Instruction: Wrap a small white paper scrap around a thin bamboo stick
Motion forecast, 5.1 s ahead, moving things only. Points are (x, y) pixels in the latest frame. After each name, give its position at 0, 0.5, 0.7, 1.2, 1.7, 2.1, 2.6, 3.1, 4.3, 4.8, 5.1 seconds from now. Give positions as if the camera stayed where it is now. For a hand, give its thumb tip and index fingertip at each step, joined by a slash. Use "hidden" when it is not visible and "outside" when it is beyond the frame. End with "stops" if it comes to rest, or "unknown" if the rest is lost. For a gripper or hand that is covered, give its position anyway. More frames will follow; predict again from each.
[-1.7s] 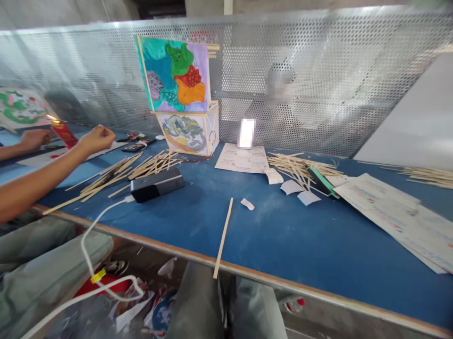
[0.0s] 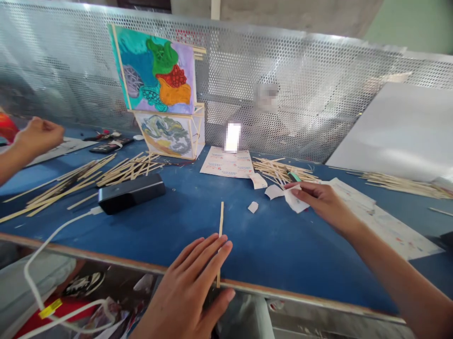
thin bamboo stick: (220, 243) (220, 243) (220, 243) (220, 243) (220, 243) (220, 243) (220, 243) (220, 243) (251, 186) (253, 179) (249, 170)
squarish white paper scrap: (296, 199) (290, 186) (284, 186) (269, 184) (255, 183) (224, 235) (239, 206) (250, 185) (247, 203) (252, 194) (256, 186)
curved white paper strip: (258, 181) (258, 181) (258, 181) (253, 181) (252, 179) (252, 175) (251, 174) hidden (241, 186) stops
left hand: (227, 284)/(233, 244) (220, 285)/(229, 256) (215, 283)/(229, 259) (212, 283)/(227, 262) (213, 287)/(230, 262) (207, 263)/(221, 248) (236, 180)/(233, 181) (249, 179)/(247, 177) (246, 173)/(252, 190) (254, 181)/(254, 196) (249, 176)/(256, 185)
right hand: (291, 189)/(284, 190) (295, 191)/(284, 181) (281, 198)/(269, 191) (256, 183)/(263, 183) (254, 175)/(258, 175) (234, 260)/(224, 259) (250, 174)/(252, 169) (256, 187)/(250, 168) (256, 219)/(243, 220) (260, 190)/(251, 189) (259, 188)/(259, 194)

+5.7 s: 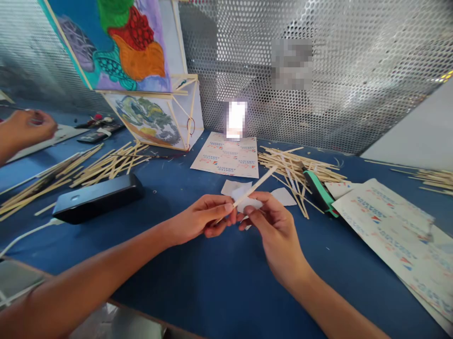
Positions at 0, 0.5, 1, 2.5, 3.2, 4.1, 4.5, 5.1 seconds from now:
thin bamboo stick: (246, 196) (255, 203) (256, 200) (253, 202) (252, 206) (255, 202) (258, 203) (253, 201)
squarish white paper scrap: (247, 199) (244, 208) (251, 217) (243, 211) (259, 198) (262, 198) (251, 213) (260, 195)
left hand: (235, 205)/(231, 225) (237, 210)/(225, 233) (250, 219)/(237, 236) (232, 233)/(237, 238) (233, 218)/(235, 237) (236, 218)/(235, 237) (236, 218)/(236, 236) (236, 216)/(233, 239)
right hand: (246, 206)/(244, 198) (246, 211)/(247, 206) (254, 215)/(242, 212) (242, 207)/(251, 210) (248, 199)/(259, 211) (258, 198)/(265, 214) stops

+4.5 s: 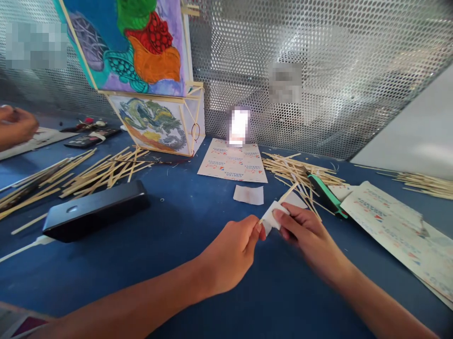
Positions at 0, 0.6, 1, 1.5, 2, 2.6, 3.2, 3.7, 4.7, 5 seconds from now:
thin bamboo stick: (276, 205) (272, 203) (277, 202) (274, 202) (274, 203) (275, 207) (280, 205) (316, 199) (310, 211) (312, 212)
squarish white paper scrap: (274, 216) (284, 196) (271, 216) (272, 211) (278, 205) (289, 199) (275, 218) (298, 211) (282, 219) (281, 220)
left hand: (262, 221)/(262, 241) (265, 218)/(260, 244) (265, 214)/(261, 241) (265, 216)/(259, 241) (266, 218)/(260, 244) (267, 218)/(260, 244) (265, 217)/(260, 240) (294, 214)/(288, 217) (277, 221)/(271, 216) (276, 222)/(272, 216)
right hand: (280, 199)/(287, 216) (280, 199)/(285, 215) (278, 200)/(284, 217) (281, 198)/(284, 214) (282, 199)/(287, 216) (282, 202)/(286, 220) (272, 214)/(281, 237) (292, 203)/(297, 223) (277, 210)/(286, 229) (276, 210)/(286, 230)

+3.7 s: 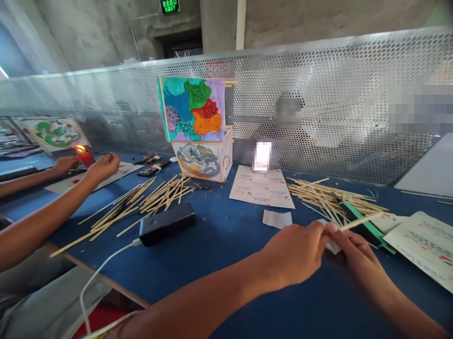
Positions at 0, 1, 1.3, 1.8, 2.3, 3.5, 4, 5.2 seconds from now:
thin bamboo stick: (347, 227) (344, 240) (346, 241) (347, 243) stops
squarish white paper scrap: (330, 237) (316, 245) (315, 246) (316, 249) stops
left hand: (326, 240)/(321, 243) (310, 246)/(304, 241) stops
right hand: (322, 229)/(332, 251) (309, 235)/(321, 257) (308, 236)/(321, 258) (308, 237)/(320, 260) (309, 242)/(321, 263) stops

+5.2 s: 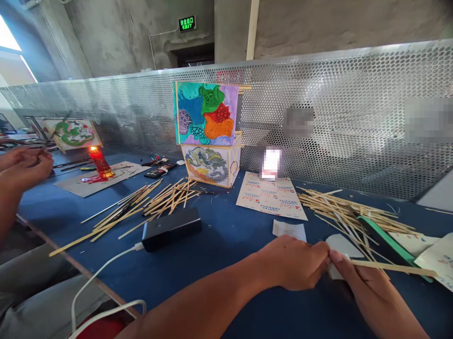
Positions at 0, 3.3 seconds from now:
thin bamboo stick: (377, 266) (345, 259)
squarish white paper scrap: (337, 268) (326, 263)

